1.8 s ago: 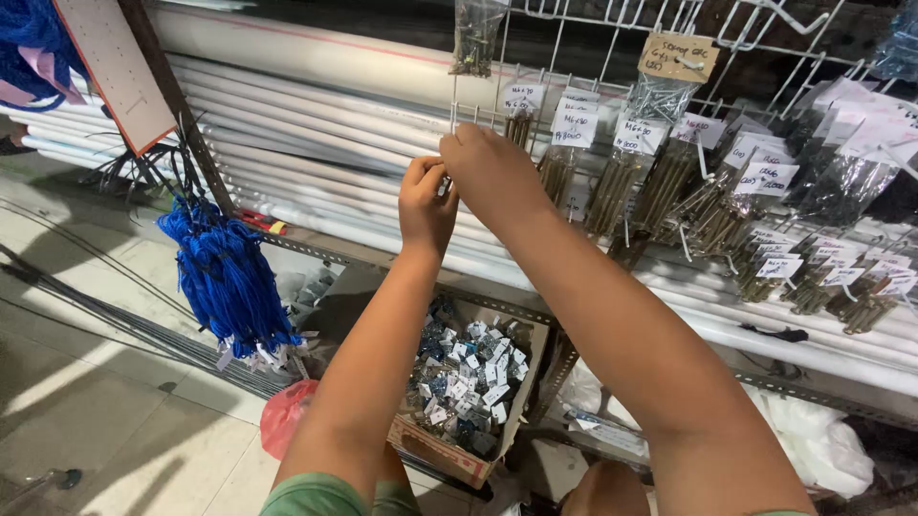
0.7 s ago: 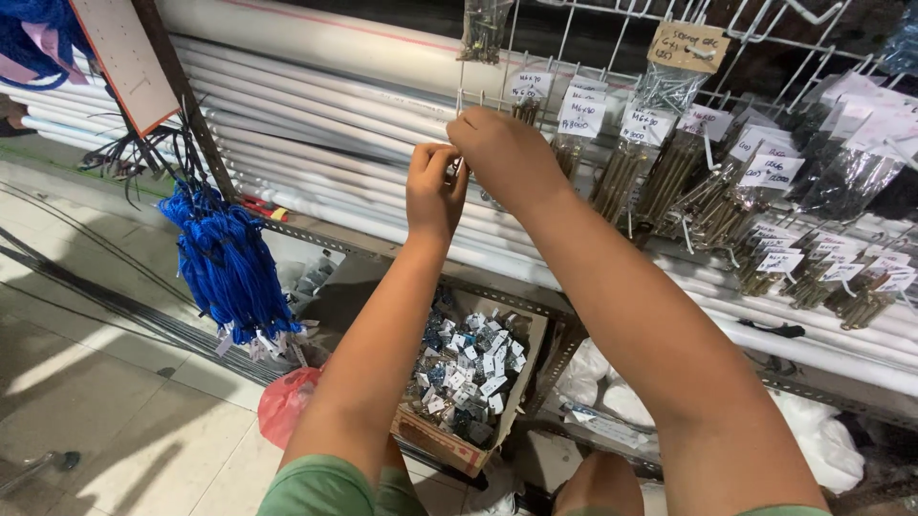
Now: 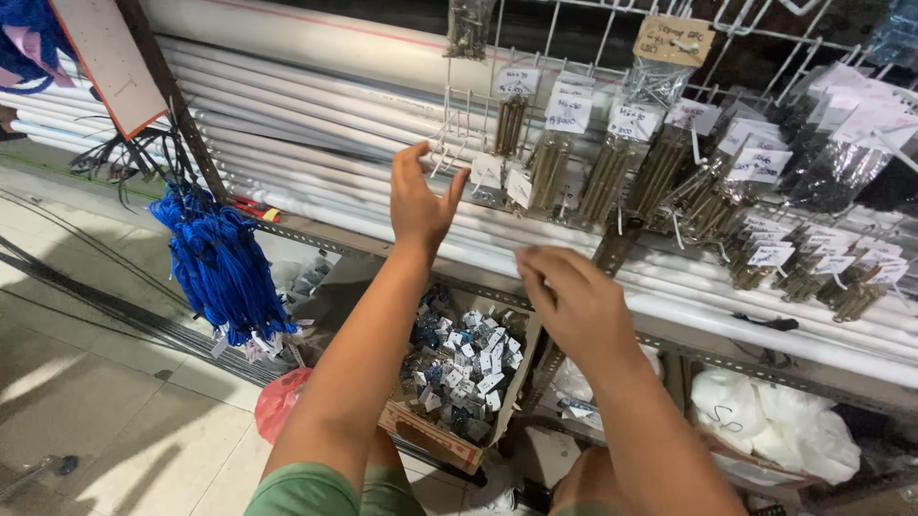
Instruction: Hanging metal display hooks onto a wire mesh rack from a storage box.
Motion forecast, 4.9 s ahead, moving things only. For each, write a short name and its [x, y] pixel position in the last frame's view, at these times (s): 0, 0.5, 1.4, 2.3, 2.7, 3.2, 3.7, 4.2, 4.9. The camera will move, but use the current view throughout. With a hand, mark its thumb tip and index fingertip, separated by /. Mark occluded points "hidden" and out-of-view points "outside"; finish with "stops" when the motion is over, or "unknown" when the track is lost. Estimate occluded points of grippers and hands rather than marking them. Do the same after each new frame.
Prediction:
white metal display hook: [439, 158] [445, 135] [437, 154] [440, 150] [452, 138] [448, 158] [444, 163] [441, 165] [431, 140]
left hand: [468, 170]/[428, 148] [461, 150]/[455, 149] [437, 156]/[448, 152] [443, 149]/[445, 150] [453, 153]/[458, 146] [457, 151]/[455, 154] [460, 178]/[449, 154] [457, 177]/[450, 161] [421, 169]/[426, 127]
right hand: [519, 271]/[515, 260] [534, 311]/[528, 301] [462, 127]/[457, 124] [468, 123]/[449, 108] [476, 127]/[447, 101] [479, 139]/[456, 118] [447, 144]/[451, 134] [452, 145]/[458, 147] [453, 131]/[447, 140]

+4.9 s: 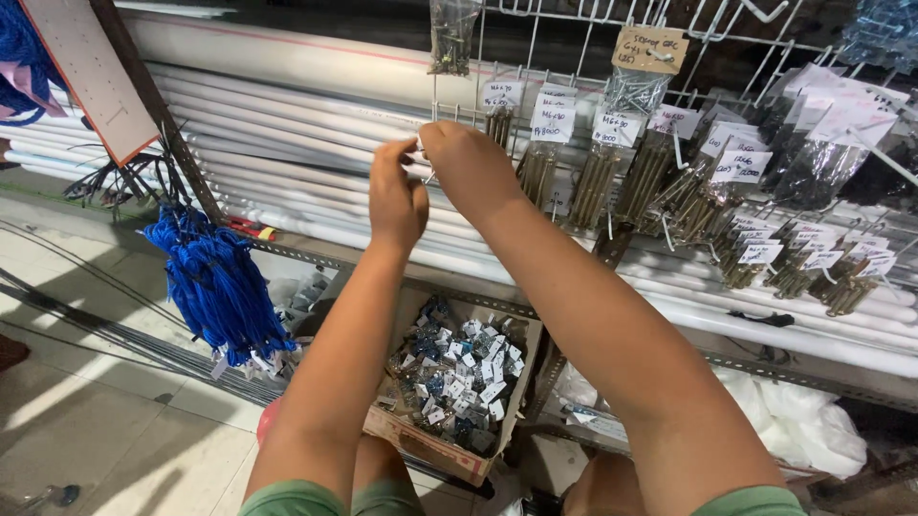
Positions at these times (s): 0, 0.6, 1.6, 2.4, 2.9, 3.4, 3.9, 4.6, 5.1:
white metal display hook: hidden hidden [439, 122] [472, 367] hidden hidden hidden hidden hidden
white metal display hook: hidden hidden hidden hidden hidden hidden [558, 122] [550, 66] [448, 275]
bunch of short bolt packets: [499, 110] [499, 110] [486, 134] [498, 374] [473, 355] hidden hidden hidden hidden
bunch of medium bolt packets: [545, 146] [545, 146] [545, 146] [545, 146] [545, 146] [545, 146] [551, 152] [552, 116] [466, 324]
left hand: [411, 182]/[414, 142] [462, 127]/[467, 83] [459, 119]/[456, 111] [467, 365]/[468, 363] [442, 386]/[427, 389] [454, 305]/[448, 301] [554, 133]/[564, 111] [558, 71]/[544, 73] [439, 271]/[435, 283]
right hand: [440, 145]/[435, 154] [495, 291]/[482, 265] [538, 328]/[533, 306] [500, 380]/[506, 355] [476, 361]/[474, 349] [520, 388]/[515, 397] [541, 457]/[533, 470] [529, 465]/[535, 477] [522, 396]/[516, 399]

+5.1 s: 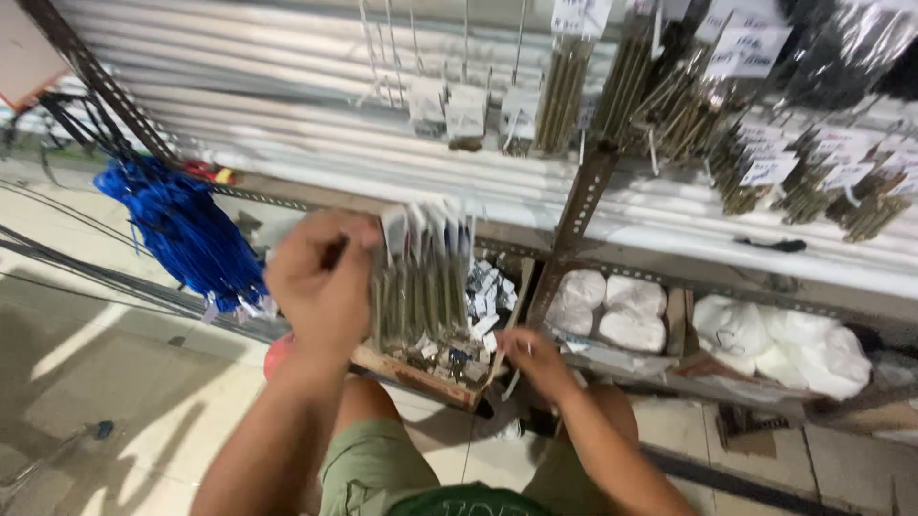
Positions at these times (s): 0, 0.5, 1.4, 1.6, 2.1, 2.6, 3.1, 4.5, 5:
white metal display hook: [380, 226] [418, 290] [424, 292] [417, 299] [407, 94] outside [472, 13] [455, 65] [415, 73]
bunch of medium bolt packets: [422, 275] [448, 317] [462, 341] [462, 341] [462, 341] [462, 341] hidden hidden hidden
left hand: [369, 222]/[365, 236] [408, 294]/[405, 305] [418, 310]/[414, 300] [429, 300]/[430, 293] [432, 89]/[416, 75] outside [481, 10]/[486, 14] [470, 56]/[476, 43] [420, 92]/[426, 63]
right hand: [502, 339]/[499, 340] [448, 304]/[452, 279] [437, 264]/[443, 275] [445, 281]/[453, 287] [501, 356]/[487, 371] [506, 408]/[507, 422] [504, 410]/[509, 420] [505, 410]/[508, 420] [518, 396]/[519, 401]

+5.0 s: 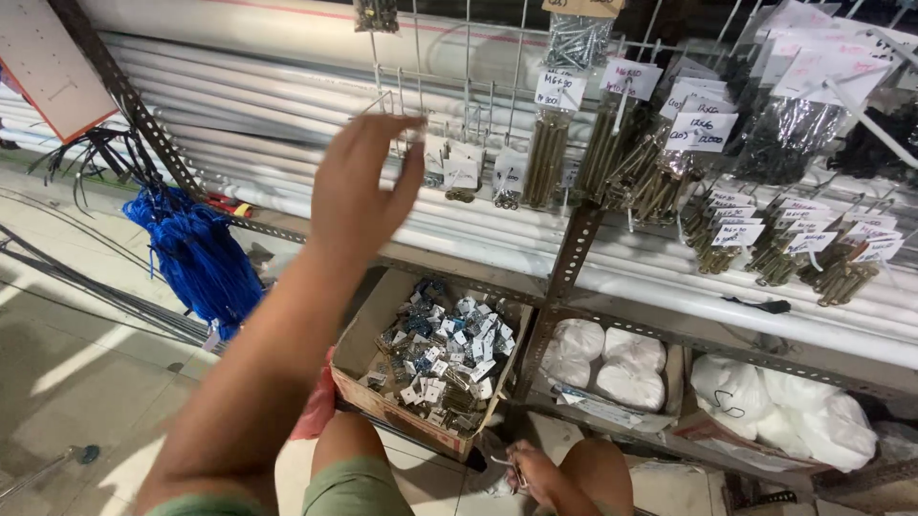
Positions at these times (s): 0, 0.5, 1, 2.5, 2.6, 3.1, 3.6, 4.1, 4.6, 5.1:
white metal display hook: hidden [489, 404] [375, 220] [404, 122] stops
white metal display hook: [412, 139] [374, 145] stops
bunch of silver washer packets: [432, 161] [432, 161] [432, 161] [432, 161] [432, 161] [432, 161] [425, 160] [419, 167] [420, 323] [441, 374]
white metal display hook: [417, 165] [417, 165] hidden hidden hidden hidden [420, 153] [414, 164] [407, 315] [424, 367]
left hand: [418, 154]/[423, 131] [491, 423]/[490, 402] [403, 202]/[382, 198] [408, 151]/[388, 119] [418, 177]/[397, 162] [392, 174]/[411, 164] [409, 163]/[416, 156] [404, 178]/[413, 173] [391, 328]/[399, 315] [413, 369]/[410, 363]
right hand: [508, 449]/[509, 455] [488, 350]/[505, 350] [490, 394]/[475, 398] [488, 473]/[492, 472] [489, 469]/[493, 472] [488, 470]/[494, 472] [489, 472]/[493, 472] [492, 469]/[495, 473] [488, 433]/[482, 433] [452, 382]/[456, 361]

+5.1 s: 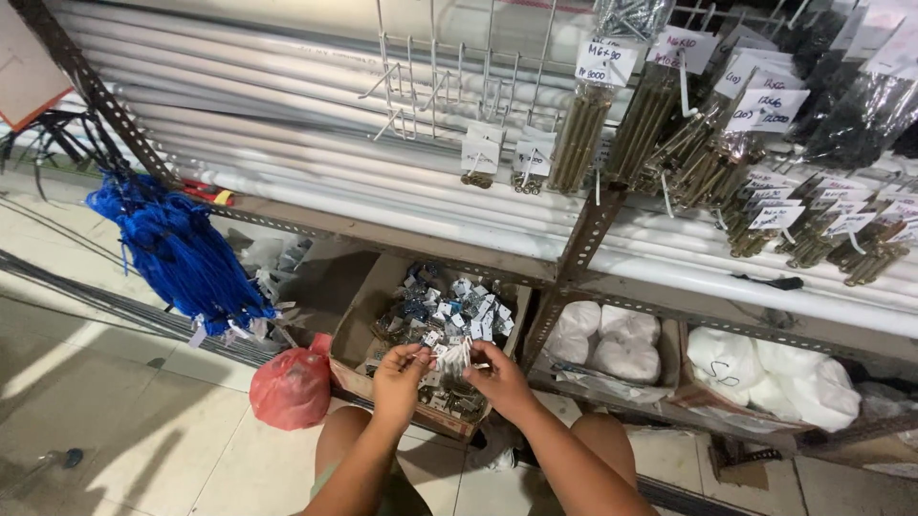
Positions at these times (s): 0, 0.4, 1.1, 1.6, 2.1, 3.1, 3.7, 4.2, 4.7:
bunch of silver washer packets: [452, 358] [439, 340] hidden hidden hidden hidden hidden hidden hidden
white metal display hook: [435, 353] [461, 333] hidden hidden hidden hidden [450, 380] [530, 352] [517, 418]
bunch of brass washer packets: [480, 153] [480, 153] [480, 153] [484, 141] [484, 125] [405, 328] [409, 356] [396, 329] hidden
white metal display hook: [475, 161] [475, 161] [475, 161] [474, 151] [489, 136] [402, 322] [415, 348] [523, 313] [535, 421]
bunch of small nut packets: [531, 162] [531, 162] [531, 162] [531, 162] [531, 162] [531, 162] [531, 162] [531, 162] [553, 146]
white metal display hook: [526, 169] [526, 169] [526, 169] [526, 169] [526, 169] [526, 169] [526, 169] [526, 169] [553, 152]
left hand: [424, 355]/[420, 349] [422, 354]/[406, 329] [516, 169]/[469, 123] [505, 142]/[474, 119] [513, 124]/[472, 111] [427, 326]/[404, 317] [423, 356]/[416, 342] [418, 317]/[388, 328] [559, 177]/[560, 150]
right hand: [467, 367]/[468, 345] [453, 342]/[457, 325] [444, 343]/[452, 339] [450, 339]/[454, 328] [457, 348]/[455, 327] [449, 319]/[458, 305] [430, 360]/[436, 345] [522, 326]/[535, 322] [528, 424]/[530, 433]

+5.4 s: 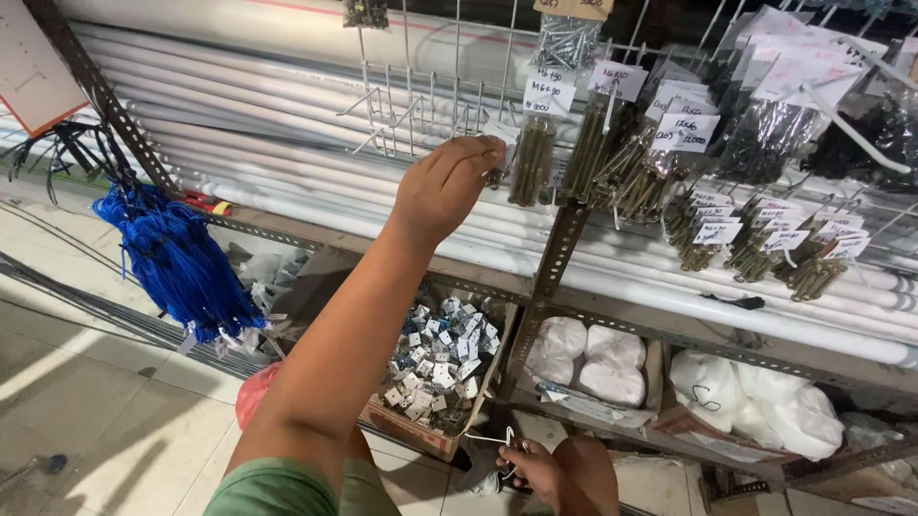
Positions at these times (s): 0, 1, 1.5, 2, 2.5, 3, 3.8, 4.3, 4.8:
white metal display hook: [488, 439] [427, 381] [421, 388] hidden hidden hidden [478, 446] [478, 458] [477, 459]
white metal display hook: [509, 437] hidden hidden hidden [417, 311] [425, 324] [501, 420] [496, 432] [495, 434]
bunch of small nut packets: [496, 152] [416, 345] [419, 349] [421, 326] hidden hidden hidden hidden hidden
white metal display hook: [492, 146] [407, 340] [395, 346] [426, 318] [414, 307] [427, 330] [495, 460] [494, 470] [494, 471]
left hand: [482, 159]/[491, 161] [392, 345]/[386, 349] [389, 346]/[384, 346] [404, 350]/[392, 341] [426, 335]/[410, 319] [426, 340]/[428, 338] [510, 167]/[501, 147] [531, 105]/[544, 101] [539, 86]/[532, 94]
right hand: [501, 447]/[505, 450] [422, 350]/[435, 348] [415, 362]/[430, 356] [426, 331]/[436, 316] [421, 319]/[432, 307] [427, 332]/[432, 315] [497, 430]/[503, 443] [493, 442]/[499, 445] [490, 443]/[500, 454]

